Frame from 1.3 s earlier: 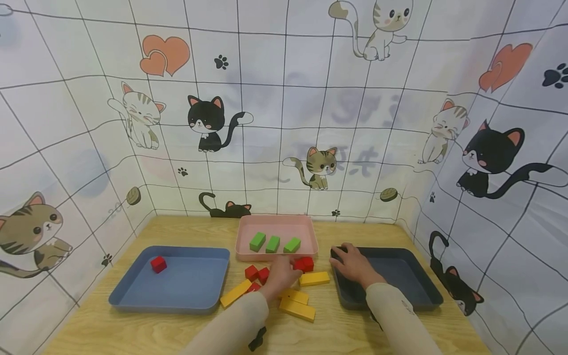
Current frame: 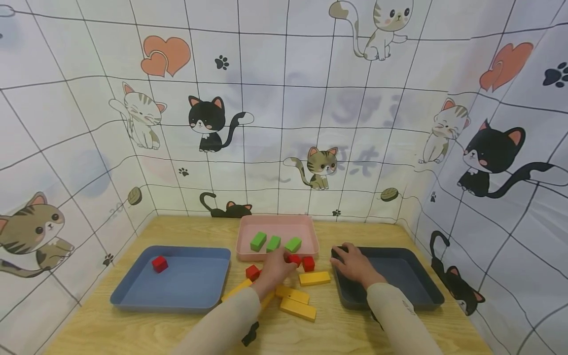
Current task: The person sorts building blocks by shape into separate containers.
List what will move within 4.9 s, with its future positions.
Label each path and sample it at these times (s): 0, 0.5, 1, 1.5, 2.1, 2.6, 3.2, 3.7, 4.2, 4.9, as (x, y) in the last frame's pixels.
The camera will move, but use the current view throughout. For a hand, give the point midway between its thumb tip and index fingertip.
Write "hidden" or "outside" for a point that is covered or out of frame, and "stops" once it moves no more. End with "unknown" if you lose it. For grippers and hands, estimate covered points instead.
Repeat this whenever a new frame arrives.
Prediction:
red cube block: (294, 259) (274, 247) (239, 237) (210, 234) (183, 244) (182, 261) stops
left hand: (298, 263) (276, 250) (243, 240) (211, 237) (184, 247) (182, 249) (201, 241) (218, 239) (234, 241) (263, 251)

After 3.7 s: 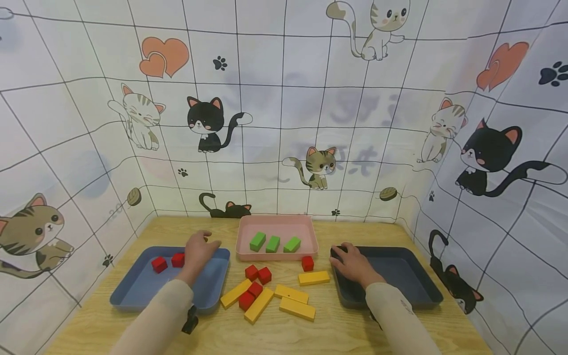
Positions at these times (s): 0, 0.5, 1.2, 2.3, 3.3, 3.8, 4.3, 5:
red cube block: (264, 275) (264, 275) (264, 275) (264, 274) (261, 259) (241, 249) (214, 245) (194, 250)
left hand: (217, 239) (233, 241) (262, 251) (269, 275) (266, 261) (246, 251) (216, 245) (197, 251)

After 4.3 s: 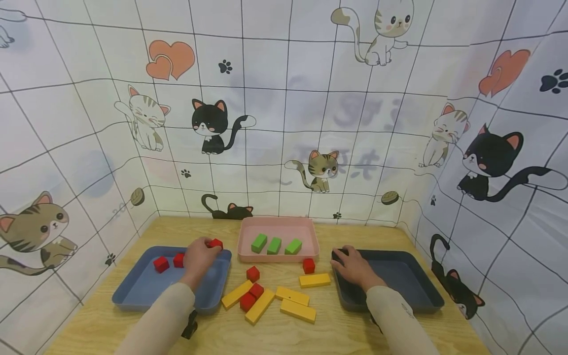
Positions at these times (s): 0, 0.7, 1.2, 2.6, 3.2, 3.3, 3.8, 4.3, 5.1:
red cube block: (216, 246) (196, 250) hidden (194, 261) stops
left hand: (218, 246) (199, 251) (202, 245) (285, 252) (307, 262) (308, 263) (313, 267) stops

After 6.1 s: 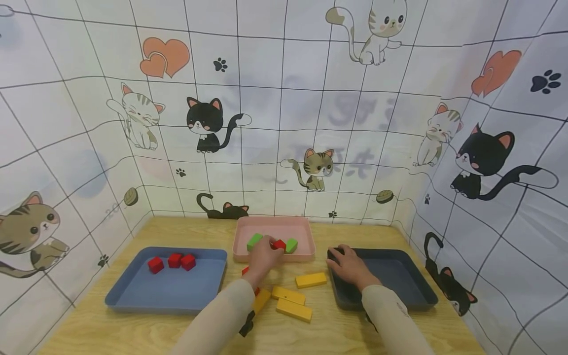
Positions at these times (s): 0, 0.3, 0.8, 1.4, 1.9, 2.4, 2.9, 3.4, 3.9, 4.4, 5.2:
red cube block: (279, 246) (265, 241) (241, 236) (211, 235) (200, 247) (205, 261) stops
left hand: (283, 248) (268, 243) (244, 238) (212, 237) (201, 250) (200, 250) (208, 245) (224, 244) (243, 247) (255, 261) (253, 269)

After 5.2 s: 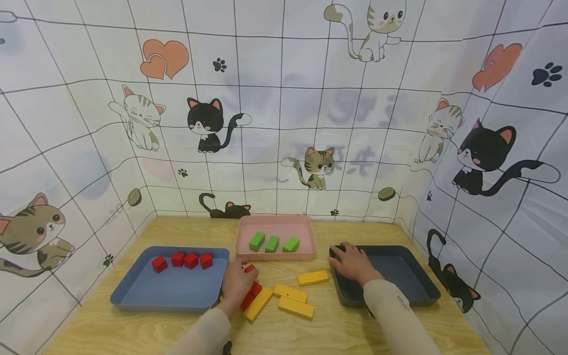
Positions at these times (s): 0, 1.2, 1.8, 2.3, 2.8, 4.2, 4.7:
red cube block: (250, 270) (255, 261) (244, 254) (227, 252) (204, 252) (161, 276) (159, 276)
left hand: (255, 267) (262, 263) (250, 255) (232, 252) (209, 253) (158, 264) (165, 261)

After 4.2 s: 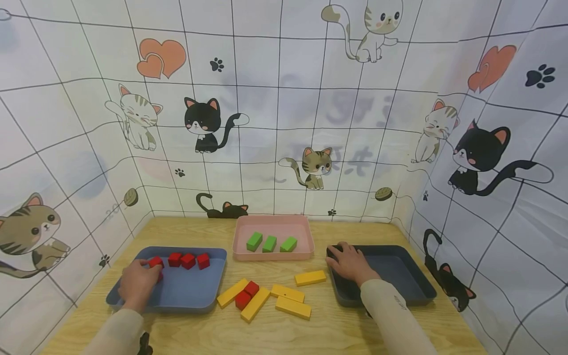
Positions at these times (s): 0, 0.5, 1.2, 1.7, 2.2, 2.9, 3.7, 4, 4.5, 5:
left hand: (155, 265) (162, 261) (185, 254) (201, 254) (225, 257) (255, 278) (258, 290) (258, 289) (258, 290) (257, 280)

